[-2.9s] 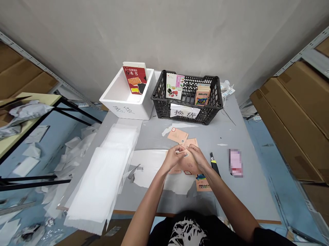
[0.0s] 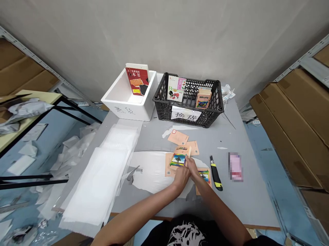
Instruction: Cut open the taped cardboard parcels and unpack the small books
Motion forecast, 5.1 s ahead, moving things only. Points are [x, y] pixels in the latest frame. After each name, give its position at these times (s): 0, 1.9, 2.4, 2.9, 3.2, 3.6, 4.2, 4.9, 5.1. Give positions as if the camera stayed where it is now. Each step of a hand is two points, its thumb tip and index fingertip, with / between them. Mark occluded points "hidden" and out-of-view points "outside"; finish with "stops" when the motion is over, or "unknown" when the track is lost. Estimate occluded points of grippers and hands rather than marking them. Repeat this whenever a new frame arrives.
small peach book with tree cover: [180, 158] [179, 162] [173, 159] [173, 163] [167, 161] [160, 153] [158, 151] stops
small peach book with dark picture cover: [178, 137] [178, 137] [178, 137] [178, 137] [178, 137] [178, 137] [176, 132] [183, 146] [182, 146]
right hand: [185, 153]/[182, 157] [185, 153]/[184, 153] [175, 161]/[175, 156] [177, 164]/[177, 157] [172, 158]/[171, 152] [172, 151]/[171, 144] [179, 139]/[178, 137] [192, 141]/[189, 145] [193, 139]/[189, 143]

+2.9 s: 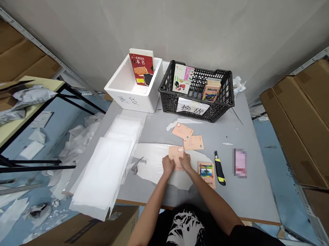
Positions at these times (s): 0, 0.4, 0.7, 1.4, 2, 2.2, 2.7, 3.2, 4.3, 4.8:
small peach book with tree cover: [176, 156] [171, 154] [164, 146] [161, 144] stops
small peach book with dark picture cover: [182, 132] [182, 132] [182, 130] [180, 125] [189, 140] [189, 140] [194, 144] [198, 140] [190, 138] [189, 134]
left hand: [171, 160]/[170, 156] [167, 154]/[165, 152] [161, 145]/[159, 146] [167, 140]/[166, 139] [183, 132]/[183, 133] [182, 133]/[181, 135] [186, 131]/[182, 139] [190, 133]/[187, 143] [186, 135]/[188, 132] [182, 135]/[186, 135]
right hand: [180, 157]/[180, 150] [175, 151]/[174, 146] [175, 145]/[174, 137] [183, 133]/[182, 130] [199, 135]/[195, 139] [200, 133]/[196, 137] [201, 129]/[198, 134] unknown

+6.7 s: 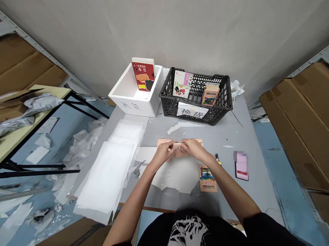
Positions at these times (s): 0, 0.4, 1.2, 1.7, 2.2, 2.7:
small peach book with dark picture cover: [177, 148] [166, 148] [163, 149] stops
small peach book with landscape cover: [197, 142] [197, 142] [197, 142] [194, 138] [199, 136] [206, 133]
left hand: [177, 146]/[177, 143] [158, 152]/[159, 155] [157, 156]/[156, 152] [172, 150]/[175, 146] [186, 141]/[186, 138] [184, 144]/[184, 144]
right hand: [180, 145]/[179, 149] [173, 151]/[175, 145] [178, 154]/[177, 145] [192, 146]/[189, 144] [202, 141]/[196, 140] [204, 141]/[199, 144]

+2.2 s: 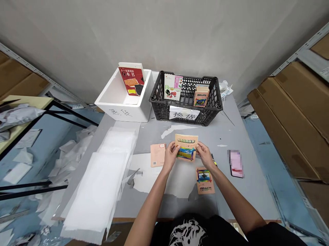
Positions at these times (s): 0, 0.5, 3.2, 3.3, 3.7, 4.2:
small peach book with landscape cover: [186, 148] [188, 148] [175, 148] [175, 148] [175, 146] [173, 145]
left hand: [180, 146]/[180, 143] [178, 149]/[178, 149] [170, 143]/[172, 147] [171, 143]/[173, 146] [171, 143]/[174, 145] [165, 142]/[166, 147]
right hand: [196, 144]/[190, 144] [198, 145]/[193, 147] [184, 153]/[183, 155] [184, 152]/[182, 155] [185, 151]/[182, 155] [187, 151]/[182, 156]

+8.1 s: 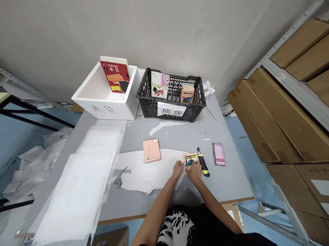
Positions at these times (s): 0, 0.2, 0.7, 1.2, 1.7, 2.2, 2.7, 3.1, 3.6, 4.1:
small peach book with tree cover: [191, 161] [191, 162] [175, 148] [173, 153] [173, 159] [166, 156] [176, 143] [178, 142] [177, 142] [166, 150]
left hand: [183, 163]/[182, 161] [187, 163]/[186, 161] [171, 151]/[172, 151] [157, 148]/[157, 147] [168, 151]/[172, 152] [165, 135]/[166, 142] [163, 152]/[168, 152] [173, 155]/[173, 151] [167, 152]/[170, 149] [159, 146]/[161, 143]
right hand: [189, 169]/[193, 162] [189, 166]/[193, 160] [178, 149]/[176, 144] [185, 149]/[186, 154] [176, 157]/[173, 160] [172, 152]/[179, 159] [187, 141]/[184, 148] [186, 145]/[183, 150] [181, 145]/[180, 146] [165, 160]/[162, 159]

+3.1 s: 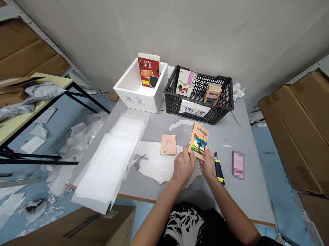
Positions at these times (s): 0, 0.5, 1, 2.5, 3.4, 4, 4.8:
small peach book with tree cover: [198, 141] [197, 141] [186, 146] [179, 141] [207, 119] [229, 78] [211, 96]
left hand: [192, 152]/[192, 149] [187, 148]/[189, 146] [180, 141]/[181, 139] [176, 147]/[175, 140] [199, 131]/[200, 123] [221, 79]/[225, 62] [207, 99]/[208, 92]
right hand: [206, 146]/[201, 150] [201, 145]/[198, 145] [182, 155]/[179, 154] [180, 145]/[181, 140] [212, 114]/[206, 114] [234, 79]/[232, 76] [216, 95]/[214, 93]

